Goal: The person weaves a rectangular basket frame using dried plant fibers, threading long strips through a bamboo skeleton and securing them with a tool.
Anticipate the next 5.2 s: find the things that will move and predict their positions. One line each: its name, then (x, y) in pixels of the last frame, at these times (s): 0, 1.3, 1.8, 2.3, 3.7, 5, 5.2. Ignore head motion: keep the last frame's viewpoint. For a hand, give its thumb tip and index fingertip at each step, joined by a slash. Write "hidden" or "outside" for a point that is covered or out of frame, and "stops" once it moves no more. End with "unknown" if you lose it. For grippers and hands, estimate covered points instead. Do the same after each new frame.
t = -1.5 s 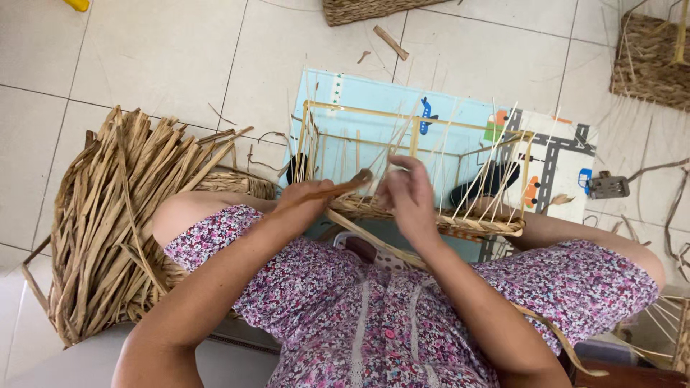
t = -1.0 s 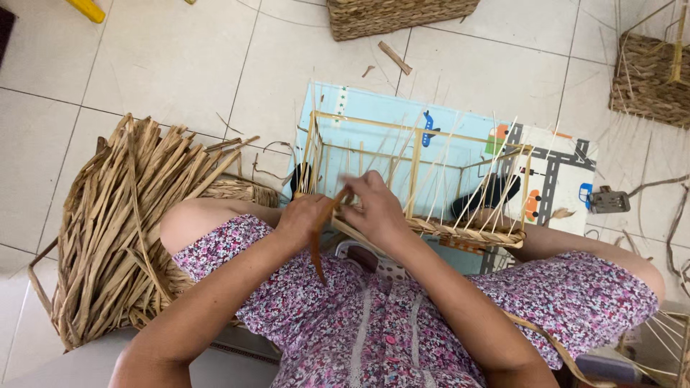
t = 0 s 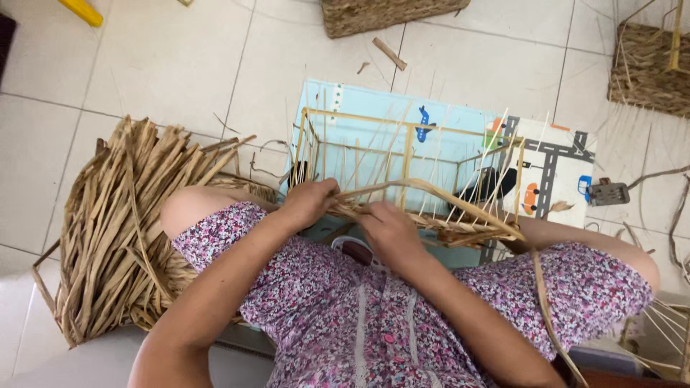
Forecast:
partly woven rectangular basket frame: (408, 178) (394, 166) (396, 167) (395, 168) (394, 165) stops
long pale dried fiber strip: (474, 210) (486, 228) (469, 256) (455, 244) (479, 276) (484, 232) (479, 254)
short brown dried fiber strip: (347, 210) (352, 223) (354, 224) (343, 216) (465, 249) (371, 234) (374, 232)
left hand: (336, 200)/(334, 195) (327, 190)/(325, 193) (332, 193)/(328, 192) (337, 202)/(340, 196) (345, 192)/(342, 190) (355, 198)/(353, 196) (356, 194)/(355, 190)
right hand: (366, 213)/(362, 208) (399, 203)/(400, 194) (384, 224)/(382, 217) (359, 226)/(363, 224) (384, 218)/(387, 211) (383, 207)/(384, 192) (381, 215)/(384, 210)

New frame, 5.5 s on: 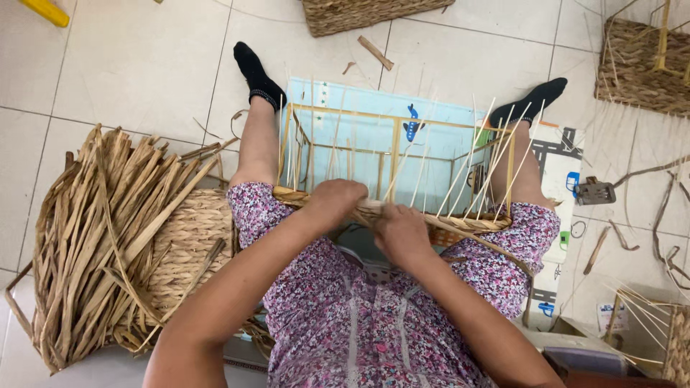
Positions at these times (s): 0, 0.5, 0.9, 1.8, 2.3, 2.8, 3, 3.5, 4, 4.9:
partly woven rectangular basket frame: (394, 169) (398, 171) (398, 168) (396, 171) (396, 170) (395, 170) (392, 167) (391, 166) (399, 170) (364, 176)
long pale dried fiber strip: (480, 241) (483, 262) (422, 234) (493, 186) (480, 202) (495, 266) (497, 257) (502, 268) (502, 270) (428, 233)
short brown dried fiber strip: (367, 216) (413, 252) (456, 175) (381, 212) (426, 222) (392, 231) (386, 216) (438, 188) (375, 152) (449, 202)
left hand: (358, 201)/(361, 196) (363, 196)/(363, 190) (366, 198)/(367, 197) (379, 202)/(377, 199) (378, 200)/(377, 197) (380, 198)/(379, 195) (380, 198)/(379, 189) (387, 198)/(383, 197) (385, 205)/(386, 202) (245, 280)/(240, 285)
right hand: (376, 236)/(382, 228) (368, 204)/(371, 197) (434, 196)/(456, 168) (397, 213)/(394, 204) (393, 214)/(383, 210) (404, 217)/(410, 216) (397, 231)/(403, 222) (404, 199)/(407, 192) (401, 178)/(402, 174) (509, 195)/(498, 186)

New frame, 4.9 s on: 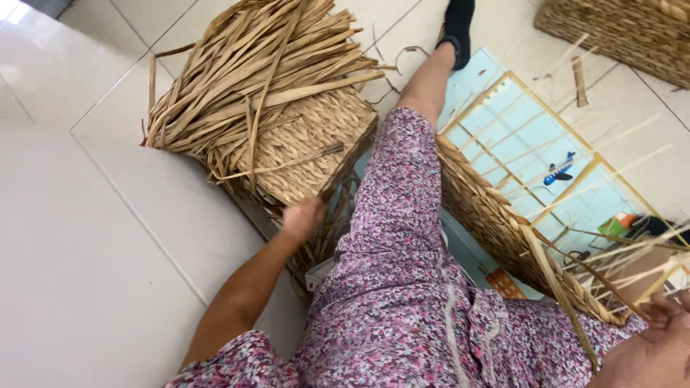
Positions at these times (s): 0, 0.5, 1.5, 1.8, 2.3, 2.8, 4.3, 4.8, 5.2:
short brown dried fiber strip: (609, 286) (590, 276) (611, 286) (604, 282) (609, 276) (630, 310) stops
tangled bunch of fiber scraps: (318, 237) (320, 222) (356, 221) (349, 221) (298, 232) (284, 213) (291, 138) stops
tan dried fiber strip: hidden hidden hidden hidden hidden hidden hidden (363, 132) (389, 148)
left hand: (322, 203)/(314, 203) (345, 224)/(315, 214) (380, 228)/(337, 220) (351, 222)/(335, 216) (339, 203)/(338, 199) (330, 212)/(338, 203) (331, 203)/(327, 185) (352, 175)/(348, 166) (382, 166)/(386, 160)
right hand: (676, 322)/(667, 305) (655, 308)/(653, 297) (638, 305)/(644, 310) (633, 308)/(635, 308) (619, 306)/(620, 307) (489, 265)/(492, 253) (492, 269)/(495, 259) (490, 267)/(493, 256) (460, 227)/(465, 202)

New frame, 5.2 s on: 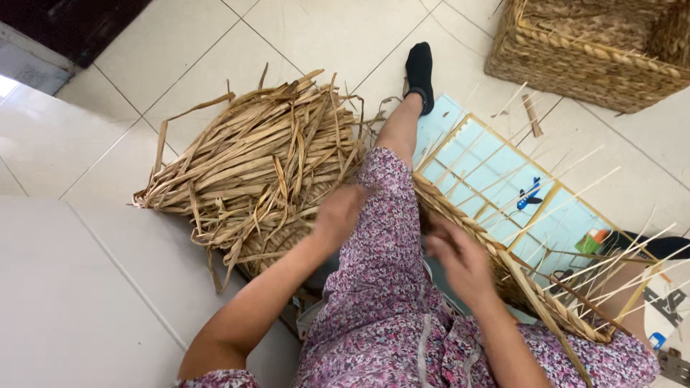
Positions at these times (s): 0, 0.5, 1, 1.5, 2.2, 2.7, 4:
long pale dried fiber strip: (548, 318) (548, 318) (548, 318) (548, 318) (548, 318) (548, 318) (530, 291)
tan dried fiber strip: (364, 185) (498, 249) (460, 232) (415, 212) (405, 265) (506, 264) (547, 270)
left hand: (360, 201)/(363, 196) (269, 176)/(275, 176) (338, 170)/(333, 169) (396, 203)/(405, 197) (421, 224)/(411, 231) (484, 296)/(483, 284) (543, 270)/(542, 266)
right hand: (431, 245)/(432, 223) (662, 287)/(640, 277) (646, 289)/(649, 276) (429, 234)/(428, 225) (448, 299)/(450, 292) (521, 268)/(512, 265) (551, 280)/(551, 276)

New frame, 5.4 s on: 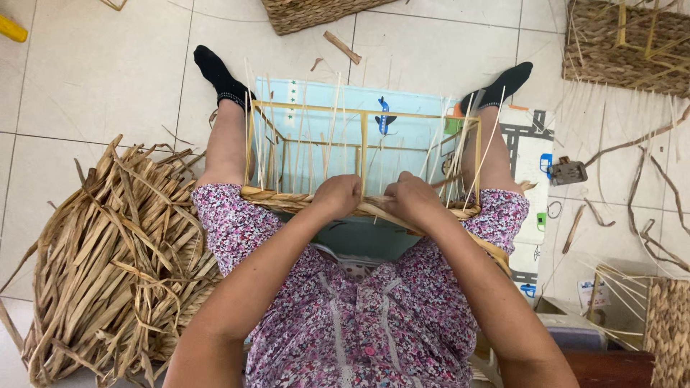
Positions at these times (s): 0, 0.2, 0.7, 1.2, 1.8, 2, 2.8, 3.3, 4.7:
long pale dried fiber strip: (480, 244) (476, 248) (499, 220) (490, 256) (406, 221) (489, 262) (479, 211) (497, 235) (458, 259)
tan dried fiber strip: (447, 180) (377, 211) (393, 191) (418, 151) (501, 208) (517, 205) (516, 209) (405, 231) hidden
left hand: (355, 196)/(355, 194) (364, 199)/(370, 194) (381, 201)/(376, 197) (375, 195)/(373, 191) (383, 191)/(381, 187) (387, 200)/(386, 196) (390, 205)/(388, 198) (395, 203)/(390, 195) (408, 198)/(404, 192)
right hand: (380, 202)/(387, 195) (387, 211)/(388, 206) (411, 208)/(408, 194) (395, 190)/(387, 205) (414, 210)/(414, 203) (401, 226)/(407, 212) (386, 193)/(392, 190) (415, 216)/(420, 189) (429, 220)/(421, 204)

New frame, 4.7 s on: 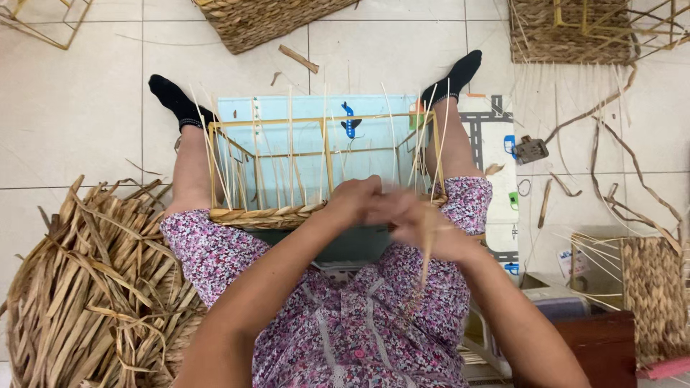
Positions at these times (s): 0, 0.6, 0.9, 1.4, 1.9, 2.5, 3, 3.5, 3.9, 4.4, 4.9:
partly woven rectangular basket frame: (327, 172) (326, 174) (328, 174) (326, 171) (324, 170) (326, 169) (318, 175) stops
long pale dried fiber strip: (427, 253) (402, 220) (470, 228) (444, 203) (478, 208) (404, 219) (423, 245) (424, 215) (404, 223) (403, 214) (450, 193)
tan dried fiber strip: hidden (469, 178) (468, 177) (471, 174) (401, 228) (487, 201) (393, 212) (451, 180) (479, 176) (493, 202) (504, 210)
left hand: (379, 200)/(375, 193) (377, 197)/(378, 192) (385, 206)/(388, 197) (384, 199)/(384, 195) (388, 198)/(387, 195) (384, 195)/(380, 188) (390, 203)/(388, 200) (389, 204)/(384, 200) (391, 201)/(388, 202) (401, 206)/(399, 201) (402, 204)/(398, 202)
right hand: (396, 219)/(389, 205) (411, 214)/(414, 209) (408, 211)/(409, 201) (387, 199)/(385, 193) (431, 206)/(417, 196) (410, 210)/(412, 203) (421, 205)/(415, 218) (406, 210)/(402, 200) (420, 207)/(418, 198) (420, 218)/(421, 209) (410, 194)/(409, 182)

